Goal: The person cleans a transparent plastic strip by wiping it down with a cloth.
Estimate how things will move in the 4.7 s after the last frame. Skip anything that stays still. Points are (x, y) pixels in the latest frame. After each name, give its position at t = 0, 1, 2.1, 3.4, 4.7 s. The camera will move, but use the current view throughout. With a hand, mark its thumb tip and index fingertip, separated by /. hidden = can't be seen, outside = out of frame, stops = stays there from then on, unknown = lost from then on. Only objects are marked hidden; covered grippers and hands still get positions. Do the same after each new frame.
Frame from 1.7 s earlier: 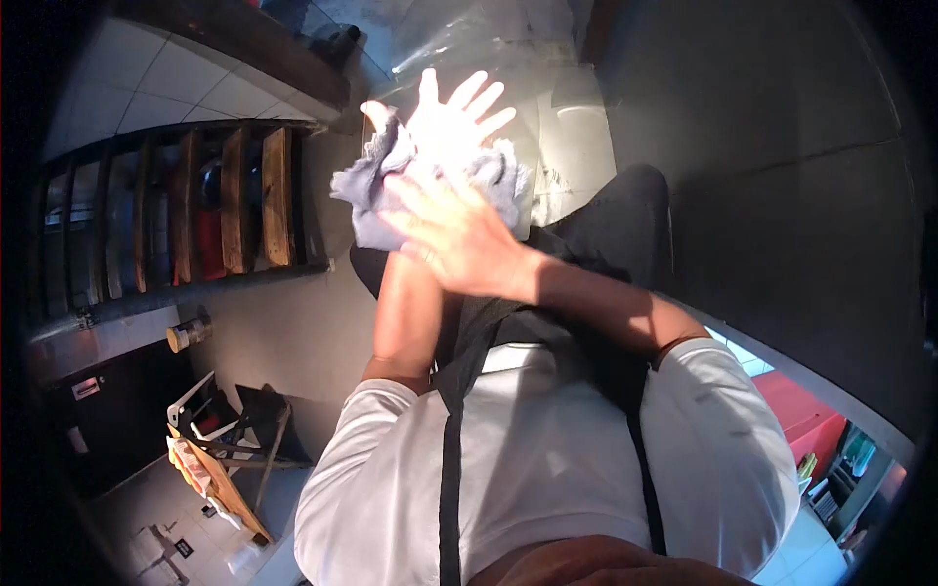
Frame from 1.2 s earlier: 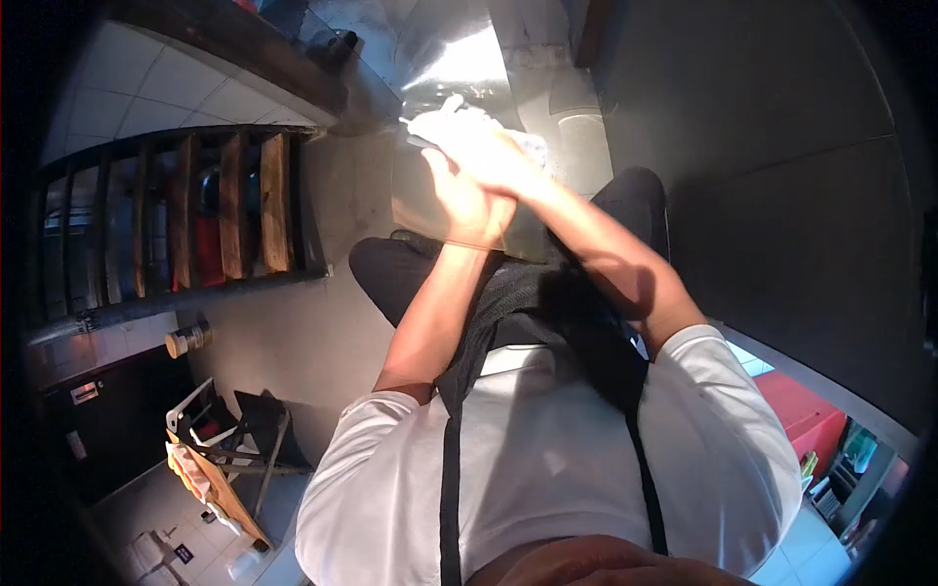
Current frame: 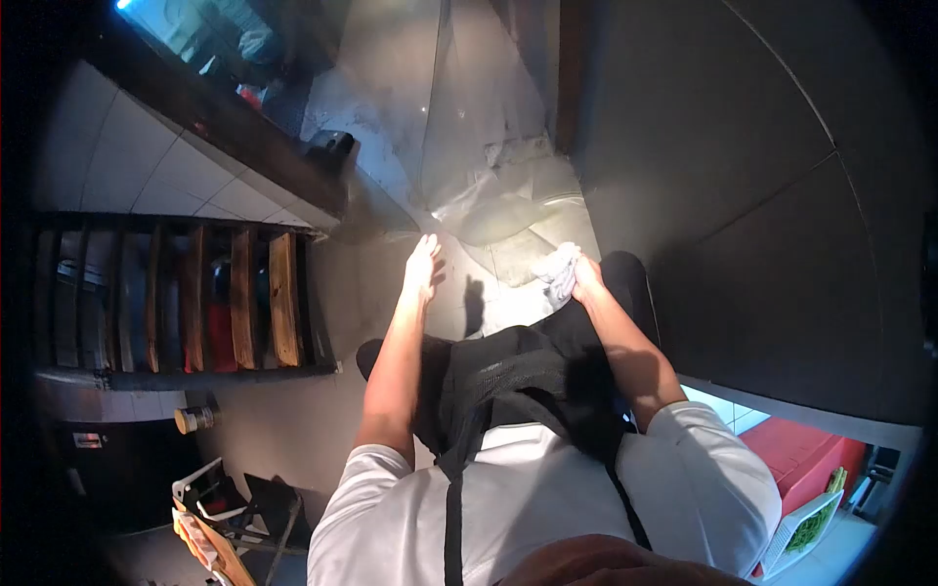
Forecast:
light grey cleaning cloth: (557, 272) (553, 275) (549, 271) (557, 248) (562, 252)
transparent plastic curtain strip: (545, 88) (545, 88) (545, 88) (561, 59) (602, 55)
left hand: (429, 234)/(429, 236) (396, 339)/(371, 338) (392, 323)/(376, 328) (536, 44)/(503, 41) (582, 66)/(584, 65)
right hand: (572, 240)/(556, 239) (565, 247)/(546, 254) (560, 238)/(538, 244) (574, 226)/(560, 230) (588, 223)/(560, 225)

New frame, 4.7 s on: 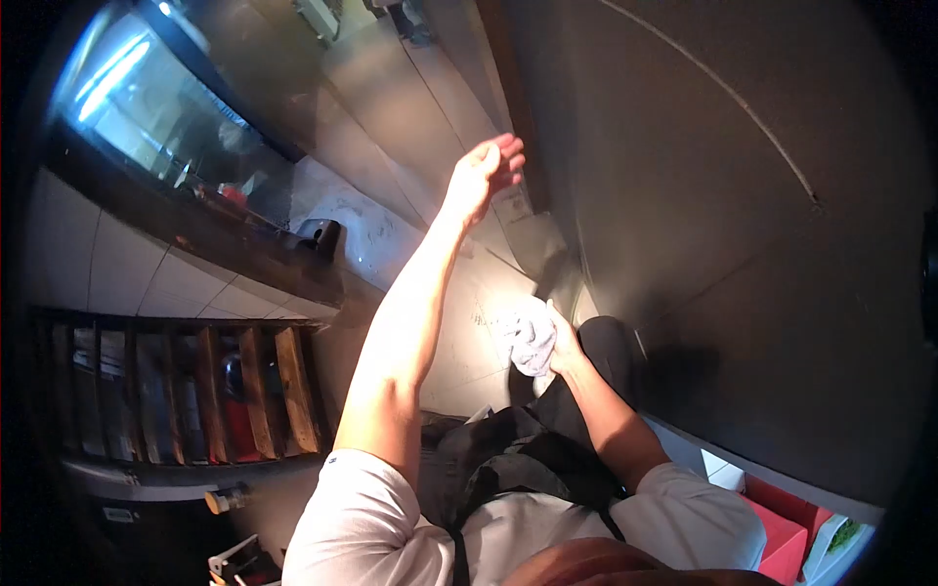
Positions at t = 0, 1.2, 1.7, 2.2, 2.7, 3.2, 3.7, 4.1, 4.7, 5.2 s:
light grey cleaning cloth: (528, 335) (170, 58) (286, 193) (234, 93) outside (293, 226) outside (307, 316) (200, 121) (279, 201)
transparent plastic curtain strip: (501, 139) (249, 310) (312, 329) (278, 292) (246, 252) (243, 196) (236, 274) (241, 204) (208, 316) (283, 295)
left hand: (499, 145)/(508, 137) (350, 367)/(361, 351) (361, 337)/(380, 318) unknown
right hand: (550, 301)/(522, 308) (198, 39)/(185, 7) (316, 233)/(294, 171) unknown

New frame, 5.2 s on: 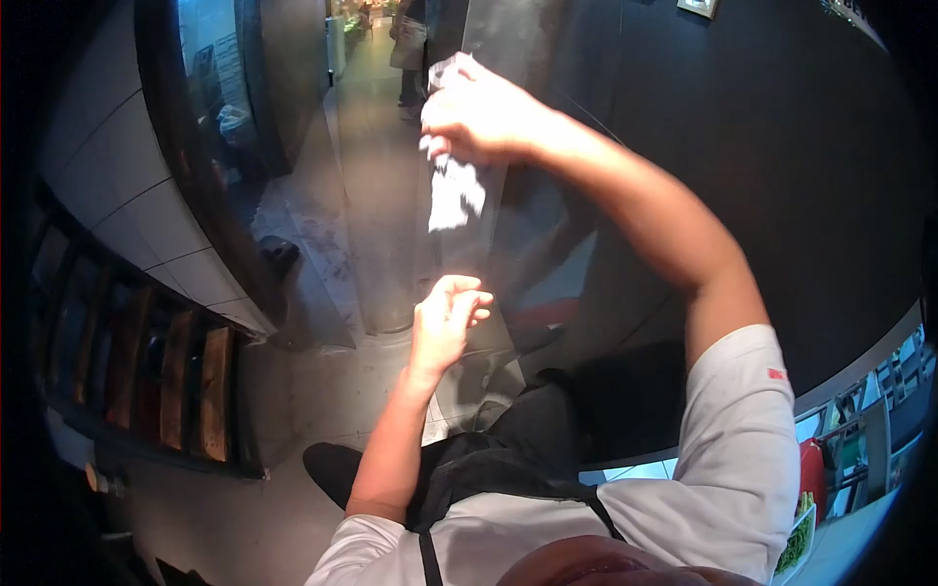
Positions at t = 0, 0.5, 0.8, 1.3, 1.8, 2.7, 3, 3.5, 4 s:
light grey cleaning cloth: (454, 168) (470, 53) (528, 74) (419, 302) (468, 30) (420, 273) (422, 297) (485, 106) hidden
transparent plastic curtain strip: (513, 205) (477, 193) (478, 187) (492, 177) (484, 187) (489, 176) (511, 180) (488, 230) hidden
left hand: (470, 292)/(476, 285) (441, 288)/(443, 277) (437, 276)/(436, 265) (451, 308)/(451, 301) (462, 298)/(467, 286) (467, 296)/(475, 287) (449, 327)/(452, 308) (434, 330)/(442, 321) unknown
right hand: (438, 146)/(438, 129) (438, 29)/(486, 4) (487, 39)/(531, 16) (420, 311)/(425, 279) (416, 52)/(439, 27) (404, 293)/(415, 258) (426, 307)/(421, 280) (481, 111)/(468, 100) unknown

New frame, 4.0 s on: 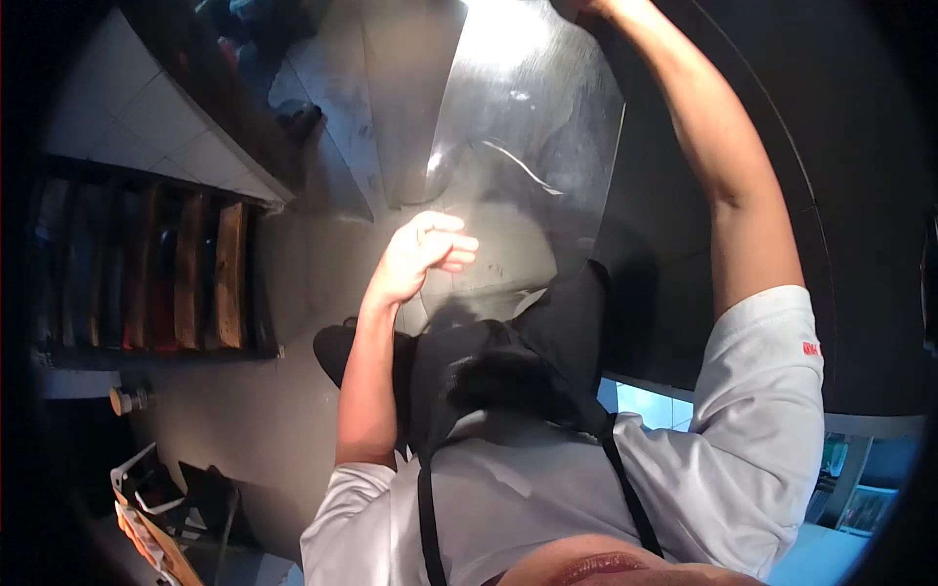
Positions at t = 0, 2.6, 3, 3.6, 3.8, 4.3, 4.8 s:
light grey cleaning cloth: hidden hidden hidden (465, 279) (484, 286) (499, 209) (556, 66)
transparent plastic curtain strip: hidden hidden hidden (566, 73) (551, 39) (526, 53) outside

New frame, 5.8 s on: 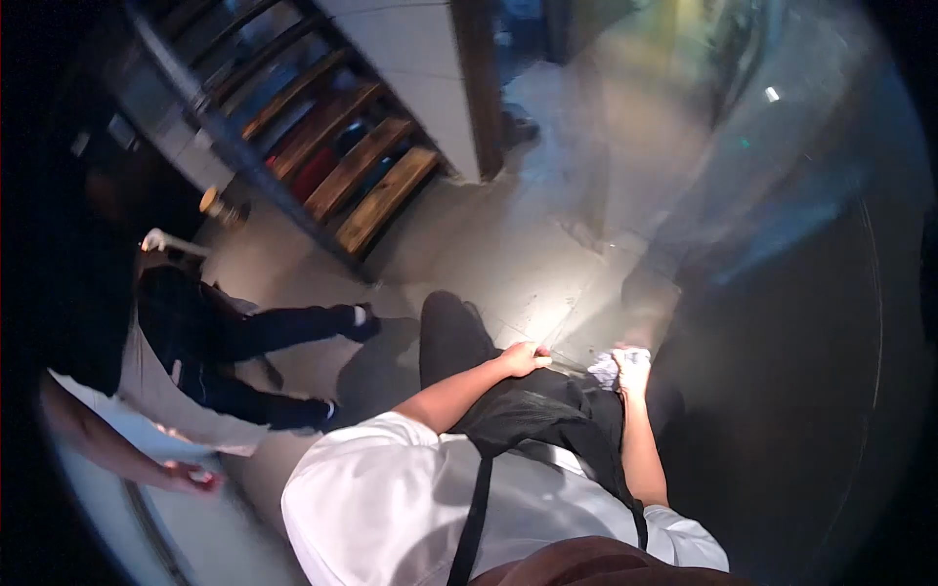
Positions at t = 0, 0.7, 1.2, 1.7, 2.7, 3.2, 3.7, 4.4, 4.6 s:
light grey cleaning cloth: (616, 368) (608, 370) (608, 370) (604, 367) (625, 352) (601, 357) (643, 357) (541, 360) (584, 331)
transparent plastic curtain strip: (696, 220) (696, 242) (698, 252) (683, 266) (616, 290) (594, 321) (591, 337) (625, 333) (629, 340)
left hand: (550, 362)/(546, 355) (549, 364)/(548, 355) (547, 366)/(547, 353) (543, 369)/(543, 355) (587, 284)/(600, 288) (518, 301)/(569, 309) (525, 301)/(584, 313) (518, 309)/(575, 316) (522, 324)/(580, 328)
right hand: (613, 353)/(623, 350) (616, 350)/(618, 349) (615, 349)/(616, 357) (612, 346)/(611, 353) (641, 335)/(643, 330) (628, 338)/(622, 333) (641, 367)/(636, 346) (511, 367)/(536, 333) (547, 336)/(567, 310)

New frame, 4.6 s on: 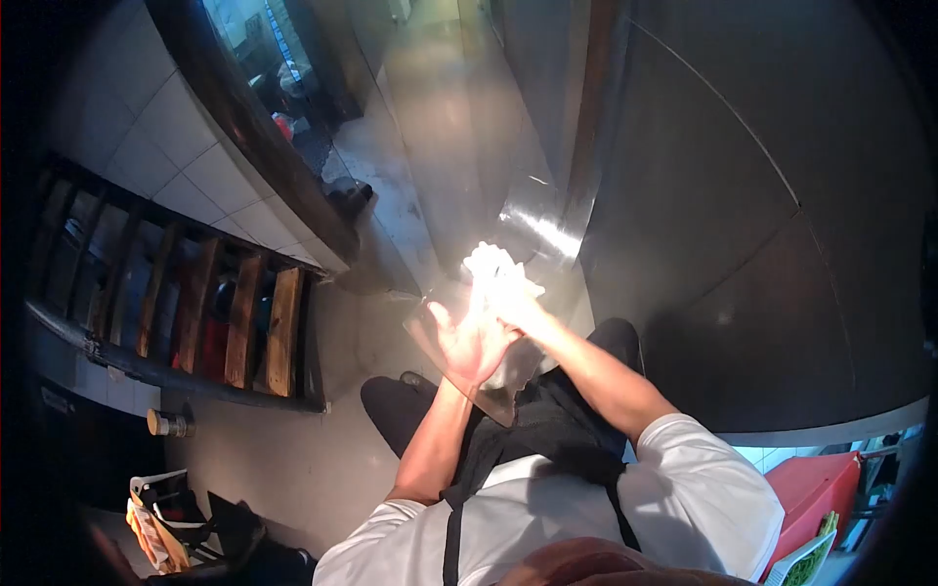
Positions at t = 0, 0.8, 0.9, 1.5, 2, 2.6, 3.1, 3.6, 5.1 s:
light grey cleaning cloth: (495, 272) (458, 349) (465, 348) (492, 288) (494, 281) (475, 345) (465, 311) (466, 335) (466, 369)
transparent plastic curtain strip: (535, 242) (513, 272) (519, 271) (530, 273) (517, 253) (522, 270) (537, 259) (544, 273) (539, 294)
left hand: (428, 303)/(485, 269) (406, 312)/(456, 280) (404, 307)/(458, 274) (409, 314)/(476, 277) (410, 311)/(476, 271) (424, 318)/(459, 294) (405, 313)/(463, 273) (414, 303)/(485, 271) (396, 349)/(470, 297)
right hand: (466, 302)/(466, 267) (433, 357)/(427, 320) (436, 346)/(433, 302) (468, 297)/(465, 274) (489, 271)/(479, 262) (466, 338)/(463, 312) (435, 323)/(431, 305) (446, 362)/(432, 333) (474, 370)/(468, 344)

